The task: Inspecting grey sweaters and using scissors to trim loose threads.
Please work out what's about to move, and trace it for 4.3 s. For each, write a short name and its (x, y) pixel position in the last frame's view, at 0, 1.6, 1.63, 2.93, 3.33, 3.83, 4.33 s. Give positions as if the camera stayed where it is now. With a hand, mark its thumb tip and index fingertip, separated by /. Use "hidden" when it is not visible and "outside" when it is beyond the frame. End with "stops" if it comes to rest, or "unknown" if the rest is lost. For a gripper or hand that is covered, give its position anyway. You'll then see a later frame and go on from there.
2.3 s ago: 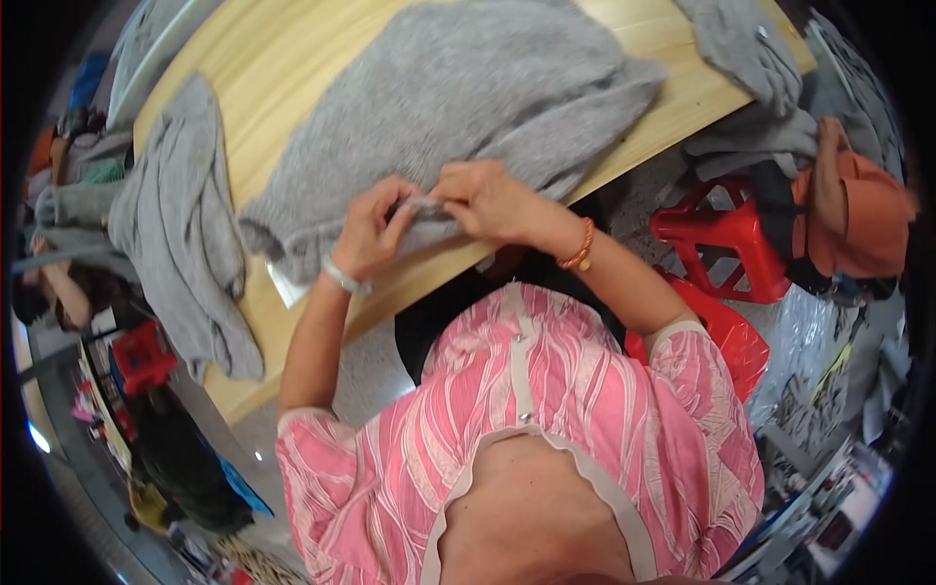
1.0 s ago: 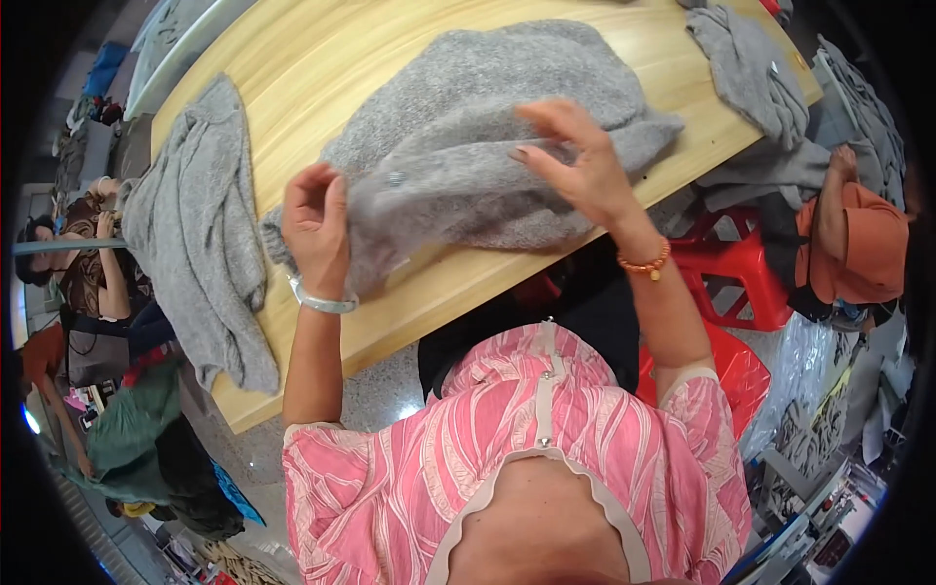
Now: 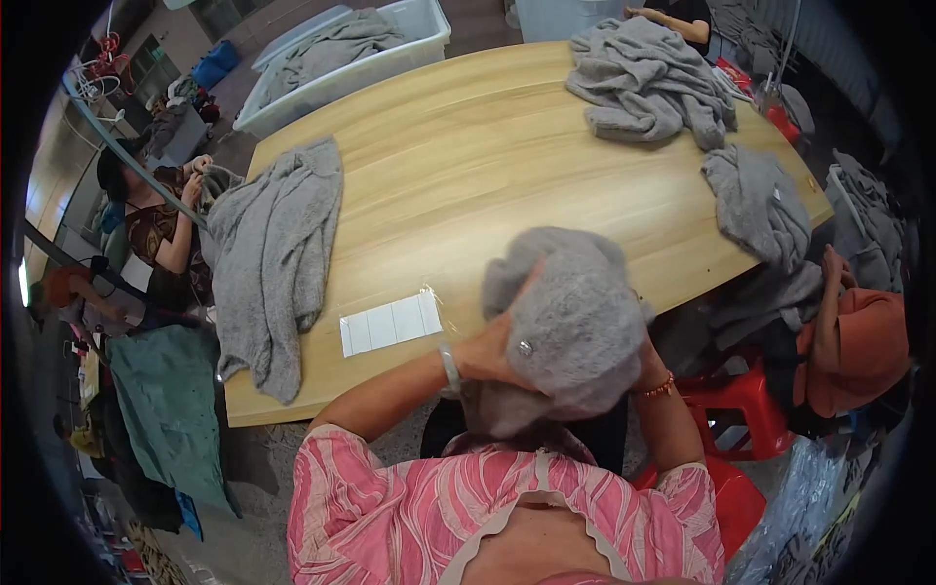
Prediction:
grey knit sweater: (563, 325) (759, 204) stops
red-handled tool with metal tip and hose: hidden (733, 527) (733, 527) (749, 478) (742, 429) (730, 406) (737, 353)
left hand: (544, 395)/(554, 279) (616, 256)/(629, 236) (601, 277)/(621, 258) (527, 356)/(560, 315) (528, 360)/(560, 316) (528, 367)/(561, 318) (559, 311)/(568, 276)
right hand: (612, 293)/(582, 279) (676, 417)/(680, 409) (683, 433)/(690, 427) (736, 475)/(724, 492) (730, 429)/(727, 430) (718, 420)/(720, 418) (722, 372)/(726, 370)

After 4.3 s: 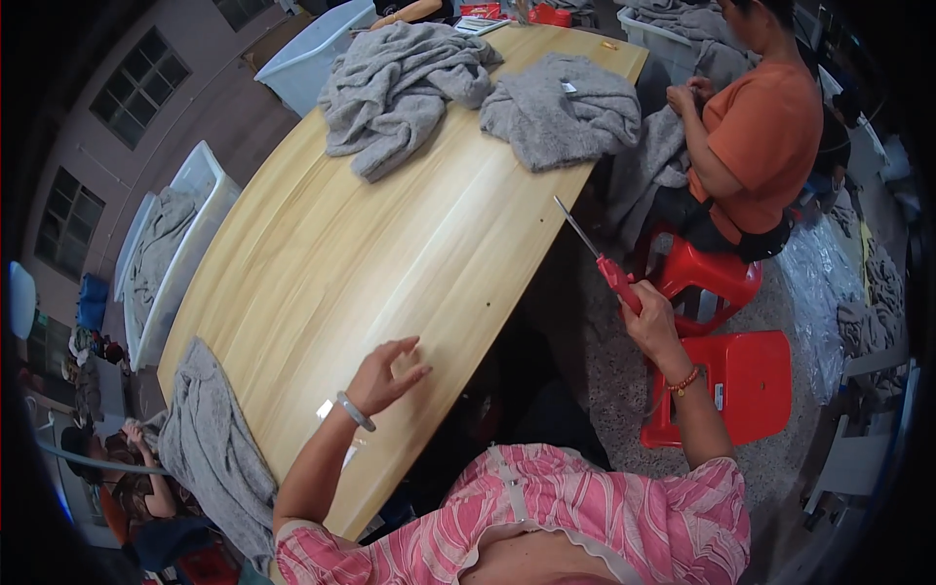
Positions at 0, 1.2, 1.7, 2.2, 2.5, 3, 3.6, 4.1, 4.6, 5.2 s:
red-handled tool with metal tip and hose: (616, 279) (523, 176) (526, 173) (527, 166) (541, 169) (548, 147) (512, 143) (343, 132) (316, 35) (369, 141)
pile of grey sweaters: (399, 91) (397, 118) (398, 122) (374, 222) (368, 247) (384, 340) stops
grey buttoned sweater: hidden hidden hidden hidden (436, 209) (447, 213) (397, 150) (319, 220) (231, 164) (312, 178)
left hand: (426, 372)/(415, 335) (365, 241)/(366, 217) (416, 111)/(403, 71) (363, 207)/(362, 199) (406, 260)/(393, 205) (471, 232)/(461, 213) (399, 178)/(401, 153) (240, 282)/(240, 283) (177, 240)/(175, 225) (273, 219)/(276, 235)
right hand: (624, 296)/(628, 290) (550, 213)/(547, 201) (547, 211)/(544, 200) (545, 206)/(543, 200) (553, 213)/(544, 204) (563, 194)/(554, 187) (532, 191)/(522, 181) (382, 189)/(384, 165) (381, 78)/(370, 63) (438, 176)/(428, 152)

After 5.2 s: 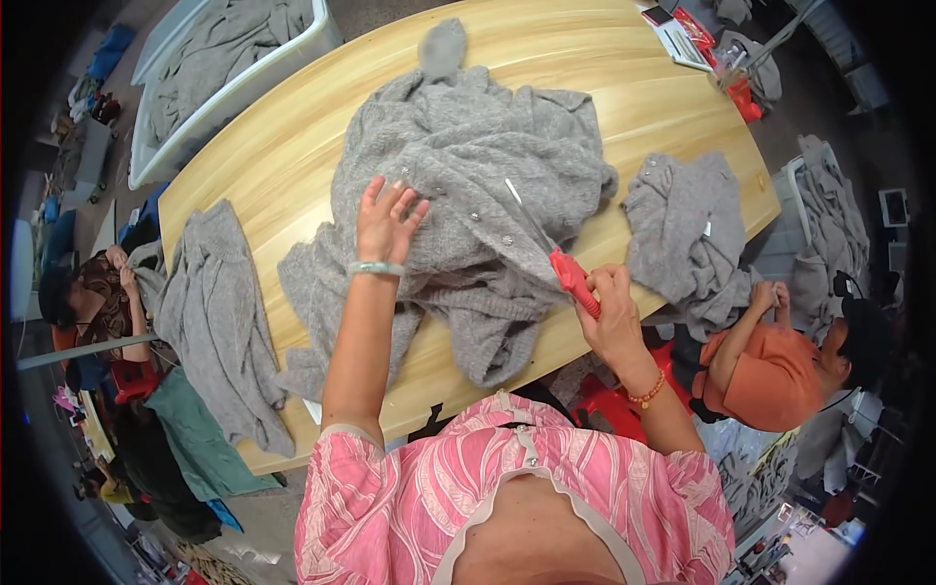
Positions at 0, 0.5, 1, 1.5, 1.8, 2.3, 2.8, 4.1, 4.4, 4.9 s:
red-handled tool with metal tip and hose: (569, 275) (556, 266) (547, 252) (571, 273) (576, 289) (589, 300) (641, 277) (529, 267) (541, 276) (491, 273)
grey buttoned sweater: (475, 197) (489, 195) (484, 199) (487, 203) (493, 206) (485, 191) (509, 231) (462, 228) (471, 214) (472, 217)
left hand: (398, 182)/(383, 177) (417, 150)/(416, 145) (424, 168)/(432, 170) (443, 178)/(449, 181) (458, 189)/(462, 185) (432, 187)/(442, 182) (581, 356)/(579, 341) (484, 268)/(489, 259) (349, 215)/(365, 199) (375, 215)/(377, 204)
right hand: (581, 300)/(591, 278) (567, 282)/(564, 257) (554, 269)/(550, 240) (577, 291)/(571, 262) (582, 304)/(577, 275) (594, 326)/(591, 295) (627, 296)/(621, 275) (532, 286)/(529, 261) (538, 288)/(531, 261) (493, 287)/(507, 274)

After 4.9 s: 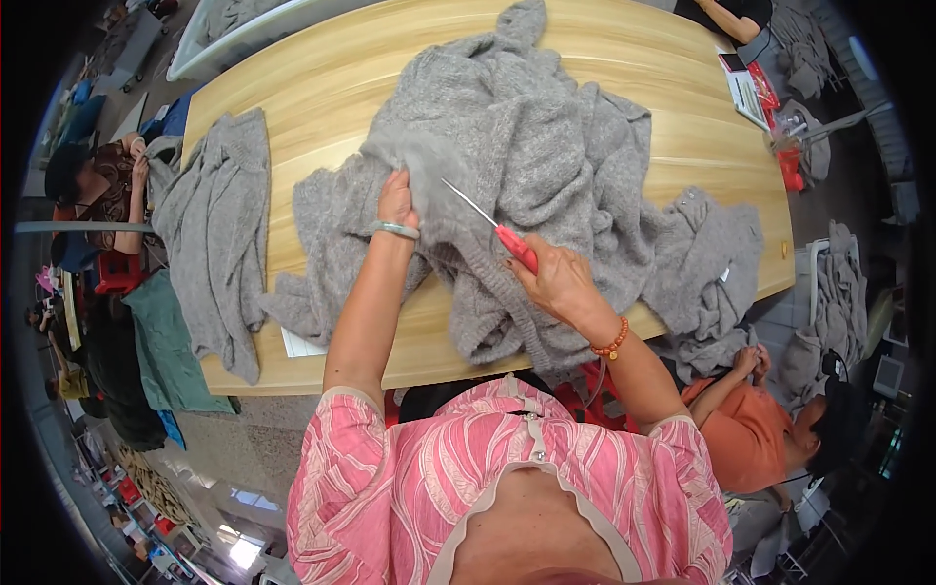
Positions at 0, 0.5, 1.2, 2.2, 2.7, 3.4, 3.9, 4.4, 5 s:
red-handled tool with metal tip and hose: (513, 246) (528, 261) (524, 269) (606, 332) (632, 355) (710, 335) (641, 316) (591, 293) (604, 292)
grey buttoned sweater: (505, 190) (503, 186) (503, 185) (515, 216) (655, 222) (711, 262) stops
grey buttoned sweater: hidden hidden hidden hidden hidden (498, 183) (439, 165) (451, 154) (454, 197)
left hand: (410, 159)/(414, 150) (427, 144)/(425, 148) (437, 206)/(435, 206) (508, 296)/(541, 289) (739, 329)/(777, 297) (488, 272)/(510, 239) (321, 280)/(307, 244) (399, 204)/(384, 167) (464, 342)/(475, 328)
right hand: (512, 261)/(528, 252) (524, 277)/(534, 261) (525, 284)/(540, 274) (601, 346)/(614, 338) (624, 354)/(632, 337) (703, 341)/(719, 327) (638, 329)/(652, 301) (589, 308)/(598, 271) (601, 307)/(610, 278)

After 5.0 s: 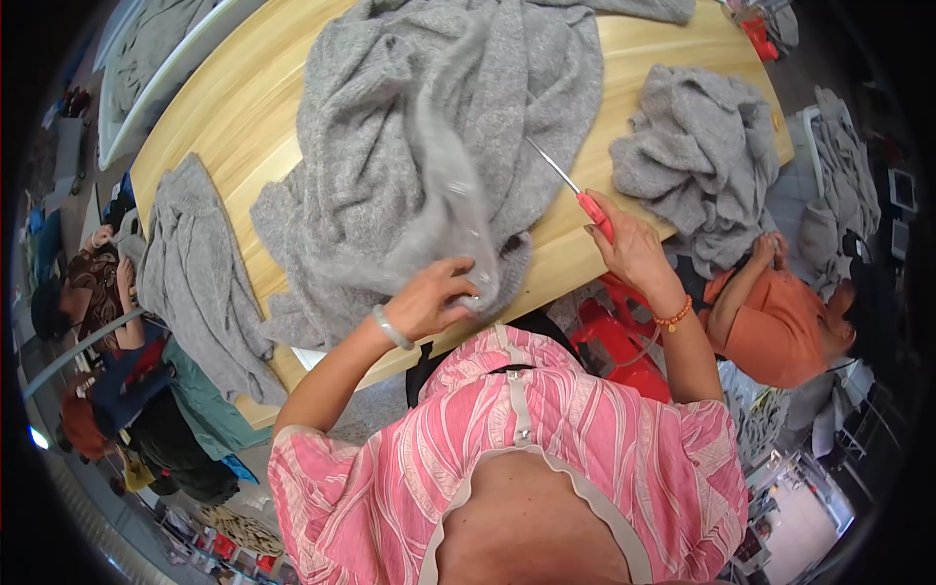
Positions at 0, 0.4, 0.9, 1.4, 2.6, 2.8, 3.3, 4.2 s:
red-handled tool with metal tip and hose: (592, 211) (590, 255) (583, 287) (558, 328) (577, 146) (539, 157) (356, 114) (623, 134)
grey buttoned sweater: (402, 161) (430, 149) (429, 173) (422, 181) (427, 154) (430, 162) (418, 124) (520, 118)
left hand: (461, 304)/(467, 287) (506, 207)/(504, 174) (487, 259)/(489, 219) (475, 272)/(478, 241) (533, 262)/(532, 256) (410, 230)/(385, 226) (530, 246)/(521, 216) (529, 175)/(516, 166)
right hand: (594, 228)/(595, 194) (597, 274)/(598, 244) (590, 302)/(588, 274) (576, 340)/(576, 323) (575, 166)/(564, 134) (542, 175)/(540, 145) (375, 127)/(380, 109) (616, 149)/(620, 130)

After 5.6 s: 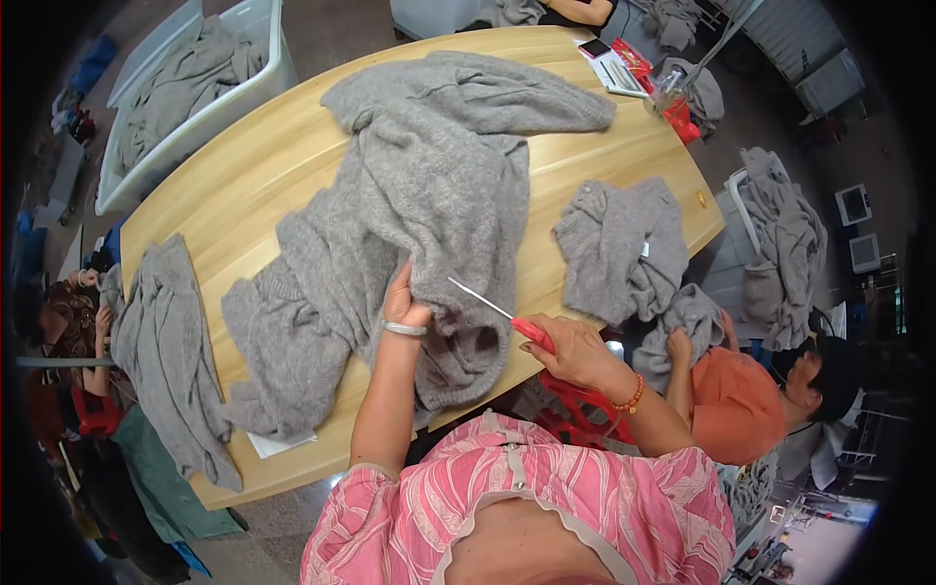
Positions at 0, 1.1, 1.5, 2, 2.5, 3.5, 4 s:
red-handled tool with metal tip and hose: (528, 331) (533, 368) (485, 334) (558, 230) (413, 185) hidden hidden
grey buttoned sweater: (446, 234) (438, 262) (426, 276) (449, 250) (436, 290) (560, 264) (657, 243)
left hand: (407, 259)/(422, 250) (430, 295)/(430, 292) (402, 333)/(383, 312) (496, 385)/(444, 310) (439, 291)/(418, 267) (624, 338)/(631, 298) (614, 222)/(624, 179)
right hand: (529, 348)/(532, 327) (538, 381)/(540, 358) (486, 355)/(498, 327) (539, 263)/(533, 232) (438, 231)/(444, 199) (532, 341)/(536, 318) (663, 249)/(665, 232)

